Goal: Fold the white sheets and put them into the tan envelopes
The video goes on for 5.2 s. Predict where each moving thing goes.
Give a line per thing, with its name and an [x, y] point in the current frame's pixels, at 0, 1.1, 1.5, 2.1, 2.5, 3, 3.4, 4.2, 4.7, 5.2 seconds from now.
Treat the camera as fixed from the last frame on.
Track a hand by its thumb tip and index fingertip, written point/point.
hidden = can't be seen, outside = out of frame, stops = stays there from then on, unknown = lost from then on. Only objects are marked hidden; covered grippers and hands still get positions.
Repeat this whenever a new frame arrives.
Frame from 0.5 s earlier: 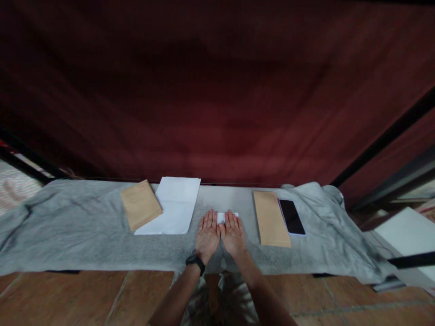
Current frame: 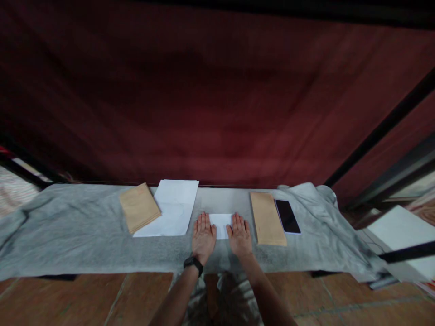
folded white sheet: [218, 226] [222, 226] [221, 227] [220, 227] [220, 228] [218, 229] [219, 229] [220, 233] stops
left hand: [211, 228]/[206, 216] [220, 229]/[215, 217] [210, 232]/[205, 221] [209, 236]/[207, 224] [208, 237]/[206, 226] [209, 233]/[207, 231] [211, 226]/[212, 224] [203, 237]/[207, 221] [206, 241]/[209, 229] [223, 238]/[220, 225]
right hand: [229, 228]/[233, 216] [231, 229]/[234, 217] [231, 229]/[234, 217] [221, 232]/[223, 220] [229, 232]/[232, 220] [231, 236]/[232, 223] [231, 230]/[227, 223] [238, 242]/[236, 233] [225, 244]/[224, 230] [230, 244]/[228, 231]

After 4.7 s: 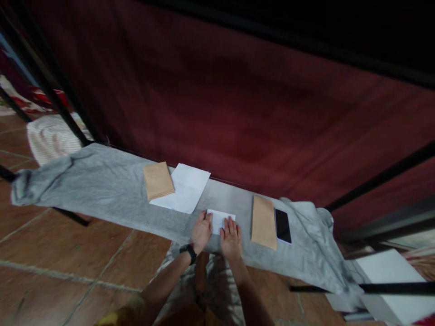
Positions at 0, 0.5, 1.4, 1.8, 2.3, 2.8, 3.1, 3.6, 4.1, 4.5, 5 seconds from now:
left hand: [208, 223]/[213, 215] [223, 226]/[222, 214] [216, 224]/[214, 212] [227, 226]/[230, 216] [221, 227]/[226, 216] [223, 229]/[225, 218] [218, 231]/[219, 218] [222, 234]/[226, 224] [219, 241]/[219, 223] [216, 233]/[217, 222] [223, 229]/[223, 217]

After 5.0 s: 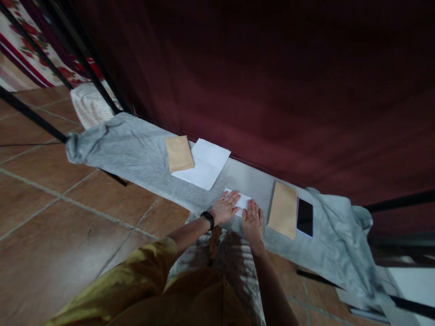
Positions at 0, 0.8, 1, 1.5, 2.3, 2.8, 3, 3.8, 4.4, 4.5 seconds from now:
left hand: [239, 209]/[240, 198] [232, 208]/[232, 195] [227, 206]/[227, 193] [246, 214]/[248, 204] [230, 201]/[230, 190] [235, 196]/[237, 193] [237, 193]/[238, 192] [234, 210]/[240, 202] [236, 211]/[236, 197] [236, 211]/[234, 197]

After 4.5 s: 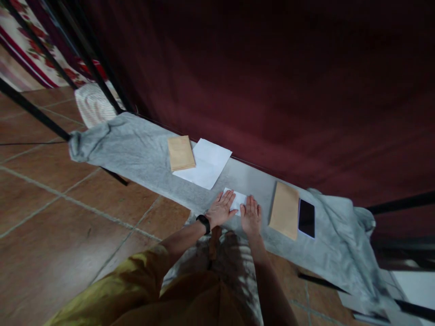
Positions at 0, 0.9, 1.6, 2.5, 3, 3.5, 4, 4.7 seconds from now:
folded white sheet: [236, 202] [238, 203] [238, 203] [235, 203] [232, 206] [247, 202] [244, 205] [234, 208]
left hand: [236, 211]/[235, 196] [237, 205]/[236, 192] [234, 202]/[235, 191] [229, 194]/[232, 191] [229, 195]/[226, 196] [231, 201]/[231, 196] [231, 202]/[228, 203] [229, 194]/[233, 192]
right hand: [243, 208]/[248, 198] [245, 209]/[251, 200] [246, 209]/[251, 199] [245, 211]/[248, 201] [240, 223]/[240, 207] [248, 208]/[241, 206] [258, 209]/[257, 208] [234, 206]/[237, 197]

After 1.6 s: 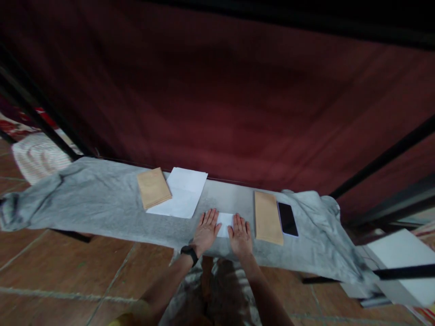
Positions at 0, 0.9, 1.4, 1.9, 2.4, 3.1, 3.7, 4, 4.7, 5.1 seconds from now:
folded white sheet: [222, 225] [219, 225] [215, 229] [228, 220] [227, 225] [220, 231] stops
tan envelope: [154, 187] [154, 187] [154, 187] [154, 187] [154, 187] [154, 187] [154, 187] [151, 187] [147, 191] [183, 217]
left hand: [218, 225]/[217, 212] [211, 217]/[214, 213] [211, 219]/[208, 221] [213, 225]/[213, 219] [214, 226]/[211, 228] [211, 218]/[216, 214] [212, 236]/[211, 221] [158, 202]/[154, 199] [145, 202]/[140, 205] [188, 235]/[183, 236]
right hand: [231, 228]/[234, 216] [230, 231]/[232, 219] [228, 246]/[225, 228] [230, 228]/[225, 227] [241, 225]/[241, 224] [219, 229]/[221, 218] [226, 235]/[222, 228] [224, 235]/[223, 225] [223, 233]/[225, 220] [223, 232]/[225, 222]

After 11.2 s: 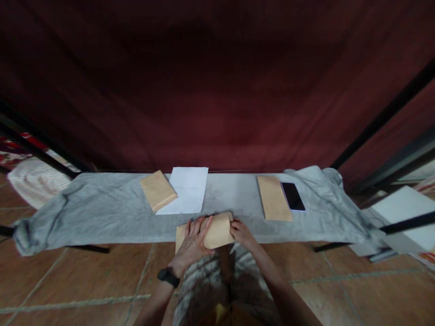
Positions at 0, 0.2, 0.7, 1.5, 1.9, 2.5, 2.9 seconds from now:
tan envelope: [205, 234] [207, 232] [209, 228] [228, 205] [224, 206] stops
left hand: [213, 250]/[211, 217] [213, 249]/[212, 216] [213, 243]/[214, 215] [225, 223]/[223, 213] [215, 221]/[214, 209] [235, 194]/[233, 184] [235, 201]/[235, 191]
right hand: [230, 229]/[228, 233] [232, 229]/[228, 227] [233, 223]/[234, 214] [246, 221]/[245, 216] [239, 228]/[231, 222] stops

